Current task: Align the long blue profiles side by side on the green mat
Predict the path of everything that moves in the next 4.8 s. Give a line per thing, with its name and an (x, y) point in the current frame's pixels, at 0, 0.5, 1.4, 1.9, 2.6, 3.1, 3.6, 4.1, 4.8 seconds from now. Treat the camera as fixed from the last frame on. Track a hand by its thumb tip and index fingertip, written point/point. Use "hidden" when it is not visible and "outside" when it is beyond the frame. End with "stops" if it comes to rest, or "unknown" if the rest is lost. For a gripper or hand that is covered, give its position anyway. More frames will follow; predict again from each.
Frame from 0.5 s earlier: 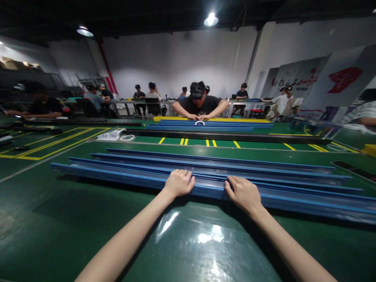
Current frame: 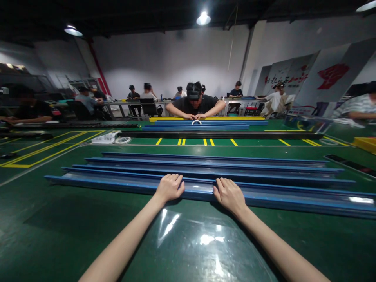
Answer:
long blue channel profile: (201, 189) (194, 189) (194, 192) (195, 190) (177, 196) (169, 195) (154, 193) (139, 191) (127, 189)
left hand: (183, 183)/(182, 180) (170, 182)/(172, 177) (200, 184)/(200, 182) (229, 188)/(221, 185) (207, 188)/(202, 187) (188, 187)/(188, 184) (201, 188)/(200, 182) (224, 191)/(218, 187) (216, 188)/(212, 184)
right hand: (215, 186)/(217, 183) (232, 191)/(231, 182) (246, 188)/(250, 188) unknown

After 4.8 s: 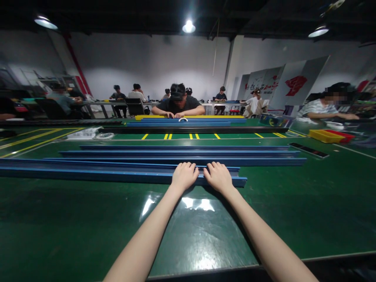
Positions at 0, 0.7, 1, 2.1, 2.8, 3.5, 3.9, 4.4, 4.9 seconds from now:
long blue channel profile: (109, 172) (111, 172) (113, 172) (117, 173) stops
clear plastic sheet: (138, 220) (138, 220) (140, 219) (142, 196) (140, 170) (134, 172) (132, 173) (130, 169) (131, 169)
left hand: (197, 169)/(195, 167) (210, 186)/(203, 188) (210, 210)/(205, 199) (203, 175)/(199, 176) (197, 172)/(199, 165) (191, 170)/(186, 164) (192, 170)/(188, 164) (179, 167)/(176, 163) (195, 173)/(195, 166)
right hand: (205, 169)/(208, 171) (210, 171)/(210, 169) (212, 171)/(212, 169) (206, 172)/(209, 177) (229, 161)/(231, 164) (225, 163)/(225, 163) (209, 172)/(209, 165) (222, 171)/(222, 166) (211, 173)/(212, 165)

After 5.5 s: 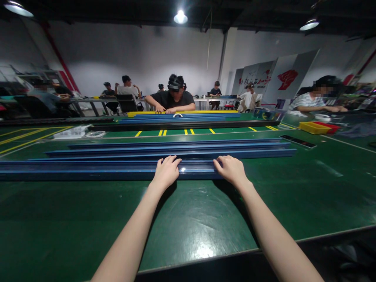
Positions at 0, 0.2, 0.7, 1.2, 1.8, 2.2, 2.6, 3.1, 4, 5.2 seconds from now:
long blue channel profile: (107, 170) (108, 170) (108, 170) (108, 170) (108, 170) (107, 171) (108, 170) (108, 171) (109, 170) (120, 169)
left hand: (175, 166)/(181, 160) (176, 164)/(182, 161) (190, 168)/(188, 162) (171, 168)/(181, 159) (189, 167)/(186, 161) (170, 166)/(178, 157) (186, 163)/(185, 159) (179, 166)/(183, 159) (188, 167)/(186, 162) (222, 176)/(219, 169)
right hand: (214, 160)/(218, 164) (210, 163)/(215, 166) (202, 166)/(205, 168) (213, 159)/(217, 166) (200, 167)/(201, 168) (212, 158)/(215, 164) (205, 164)/(208, 168) (205, 163)/(206, 165) (203, 165)/(206, 168) (238, 157)/(240, 170)

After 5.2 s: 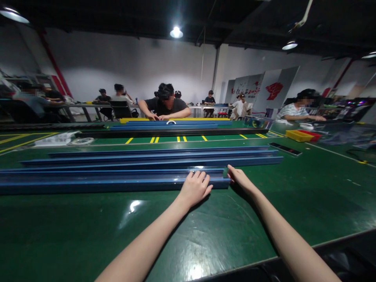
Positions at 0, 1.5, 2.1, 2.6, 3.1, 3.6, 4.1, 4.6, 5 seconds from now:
left hand: (212, 186)/(209, 178) (206, 183)/(203, 180) (206, 182)/(203, 181) (206, 183)/(202, 182) (206, 182)/(202, 183) (206, 182)/(201, 183) (206, 183)/(201, 182) (204, 186)/(199, 179) (206, 185)/(197, 180)
right hand: (228, 165)/(230, 178) (224, 173)/(228, 177) stops

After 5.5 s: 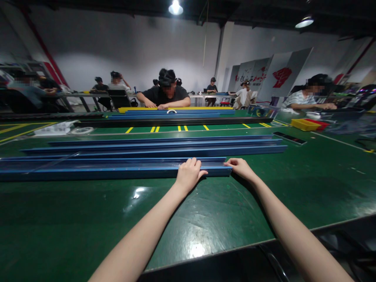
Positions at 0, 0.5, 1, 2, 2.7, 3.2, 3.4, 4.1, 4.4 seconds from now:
right hand: (224, 163)/(228, 169) (224, 164)/(225, 168) (227, 166)/(226, 168) (225, 165)/(224, 168) (231, 167)/(225, 167) stops

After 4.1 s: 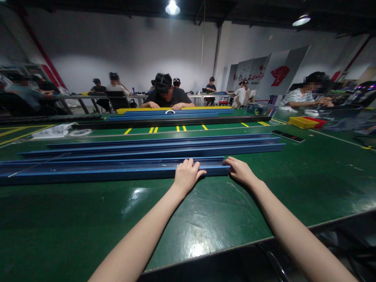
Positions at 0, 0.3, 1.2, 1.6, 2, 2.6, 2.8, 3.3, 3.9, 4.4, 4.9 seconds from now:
long blue channel profile: (98, 172) (98, 171) (95, 172) (93, 170) stops
left hand: (206, 172)/(197, 169) (206, 173)/(197, 169) (205, 174)/(198, 168) (191, 176)/(186, 170) (186, 176)/(181, 170) (182, 177)/(181, 169) (183, 177)/(183, 169) (186, 176)/(185, 170) (187, 175)/(184, 172) (186, 175)/(183, 171) (187, 175)/(181, 169)
right hand: (230, 169)/(222, 166) (230, 167)/(224, 166) (216, 164)/(218, 168) (207, 169)/(213, 165) (200, 159)/(202, 156) (202, 159)/(202, 160) (209, 160)/(207, 160) (219, 162)/(212, 157) stops

